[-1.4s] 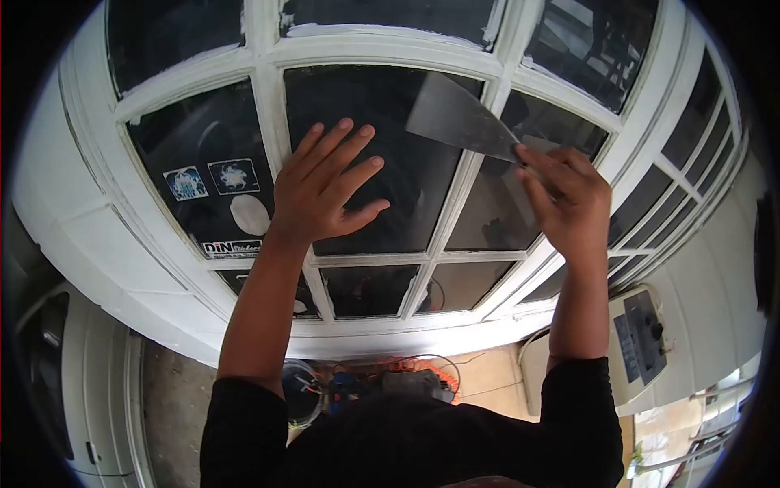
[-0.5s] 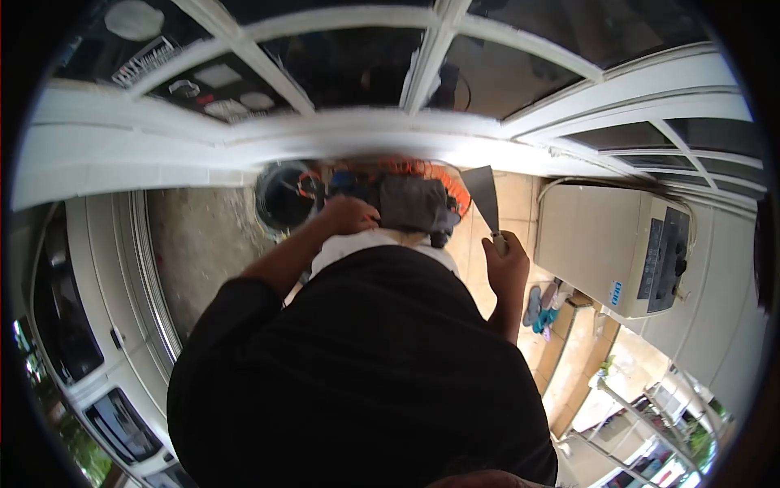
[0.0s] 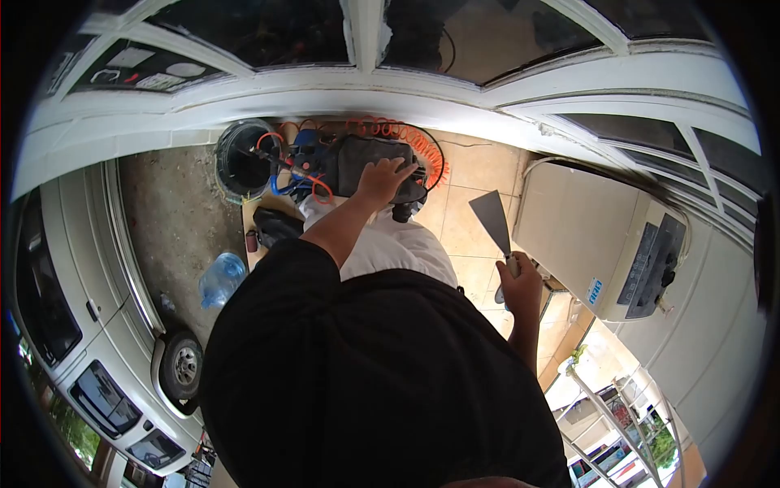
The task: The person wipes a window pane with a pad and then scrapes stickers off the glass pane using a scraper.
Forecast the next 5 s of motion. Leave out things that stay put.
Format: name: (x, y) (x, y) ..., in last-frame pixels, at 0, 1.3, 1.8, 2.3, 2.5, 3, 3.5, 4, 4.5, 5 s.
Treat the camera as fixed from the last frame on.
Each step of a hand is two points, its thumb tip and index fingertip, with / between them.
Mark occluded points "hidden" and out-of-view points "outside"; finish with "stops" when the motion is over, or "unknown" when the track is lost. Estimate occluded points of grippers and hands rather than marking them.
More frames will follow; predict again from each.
wide metal scraper with pale handle: (500, 234) hidden hidden hidden hidden (337, 14) (341, 87) (426, 135) (397, 181) (390, 173)
grey and yellow wiping cloth: (369, 165) hidden hidden hidden hidden (118, 41) hidden hidden outside (123, 29)

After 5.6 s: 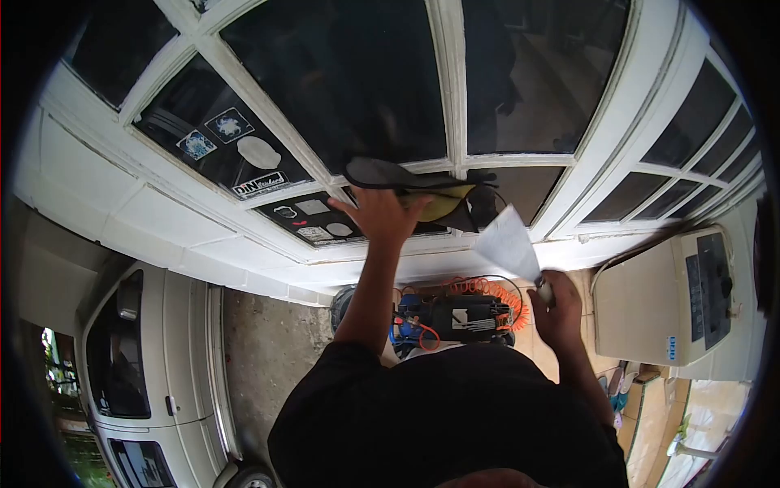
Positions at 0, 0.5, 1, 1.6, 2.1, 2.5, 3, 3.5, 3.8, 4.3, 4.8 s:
wide metal scraper with pale handle: (520, 256) (551, 120) (483, 117) (522, 157) (502, 225) (544, 246) (548, 271) (486, 270) (480, 262) (510, 260) (522, 278)
grey and yellow wiping cloth: (420, 192) (439, 111) (302, 97) (352, 85) (353, 202) (440, 95) (381, 205) (328, 252) (375, 258) (353, 286) (417, 304)
left hand: (434, 195)/(383, 165) (488, 120)/(428, 58) (358, 62)/(258, 40) (388, 67)/(294, 31) (404, 207)/(351, 173) (502, 72)/(400, 6) (411, 206)/(363, 173) (363, 234)/(354, 221) (362, 236)/(369, 233) (370, 272)/(367, 269) (429, 295)/(414, 280)
right hand: (533, 292)/(541, 277) (559, 180)/(576, 157) (501, 179)/(511, 154) (519, 208)/(527, 192) (503, 267)/(512, 252) (542, 288)/(549, 270) (543, 304)/(547, 294) (481, 306)/(486, 292) (481, 299)/(486, 285) (511, 272)/(501, 271) (523, 289)/(513, 290)

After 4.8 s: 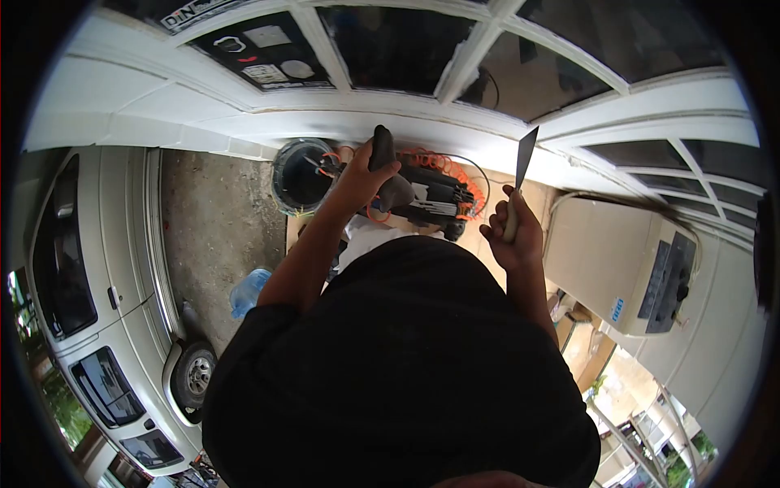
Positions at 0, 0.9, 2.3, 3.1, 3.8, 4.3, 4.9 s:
wide metal scraper with pale handle: (519, 179) (522, 197) (423, 191) (348, 161) (250, 112) (265, 100) (119, 24)
grey and yellow wiping cloth: (386, 174) (441, 194) (188, 165) stops
left hand: (400, 165)/(383, 143) (403, 196)/(396, 188) (257, 212)/(270, 223) (213, 174)/(222, 181) (186, 141)/(184, 140) (216, 171)/(205, 171) unknown
right hand: (517, 193)/(504, 188) (521, 210)/(509, 205) (417, 228)/(421, 206) (346, 195)/(348, 182) (248, 163)/(263, 119) (272, 140)/(284, 96) (139, 69)/(125, 23)

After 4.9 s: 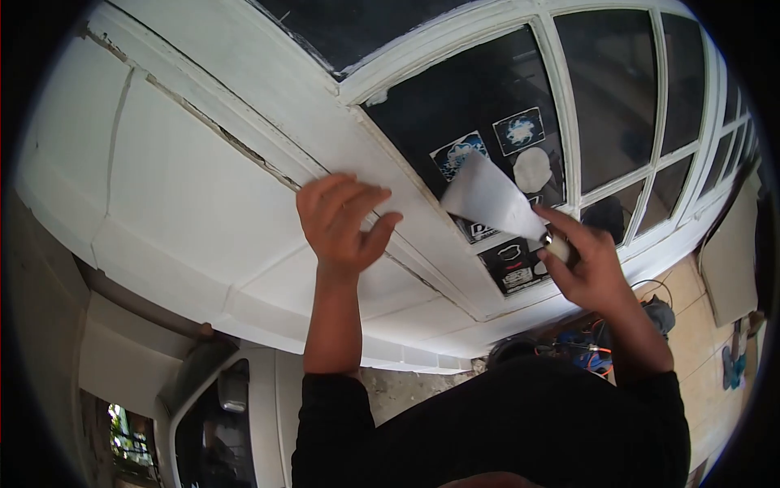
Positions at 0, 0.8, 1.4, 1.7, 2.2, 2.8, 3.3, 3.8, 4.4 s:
wide metal scraper with pale handle: (505, 211) (451, 134) (443, 131) (449, 134) (448, 131) (440, 133) stops
left hand: (402, 206)/(381, 191) (436, 182)/(416, 139) (435, 180)/(414, 135) (434, 181)/(418, 136) (433, 178)/(416, 133) (434, 178)/(413, 139) (430, 174)/(408, 139) (424, 168)/(402, 138) (412, 165)/(408, 140)
right hand: (549, 255)/(537, 209) (475, 203)/(464, 167) (474, 201)/(456, 162) (479, 201)/(460, 163) (478, 199)/(459, 160) (468, 203)/(452, 164) (470, 205)/(450, 166) (455, 208)/(440, 167) (463, 207)/(449, 167)

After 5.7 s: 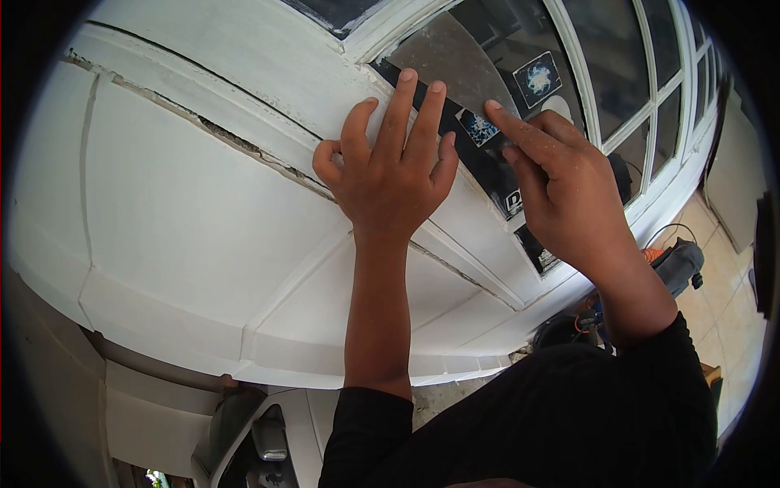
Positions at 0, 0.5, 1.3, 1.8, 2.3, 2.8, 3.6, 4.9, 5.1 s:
right hand: (523, 154)/(493, 108) (515, 158)/(490, 115) (504, 165)/(480, 121) (511, 162)/(481, 114) (508, 162)/(479, 114) (512, 158)/(484, 112) (515, 159)/(486, 110) (521, 152)/(498, 108) (522, 151)/(493, 103)

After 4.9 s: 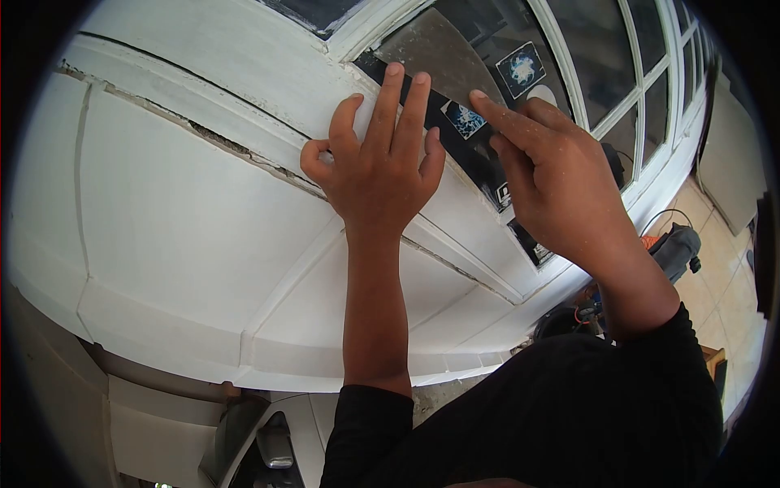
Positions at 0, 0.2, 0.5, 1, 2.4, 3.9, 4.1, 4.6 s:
wide metal scraper with pale handle: (457, 76) (453, 74) (448, 73) (451, 76) (442, 83) (457, 68) stops
right hand: (506, 139)/(480, 97) (507, 138)/(476, 93) (497, 147)/(475, 102) (502, 143)/(472, 96) (492, 152)/(469, 109) (515, 134)/(484, 88) (513, 138)/(484, 90) (508, 134)/(481, 88)

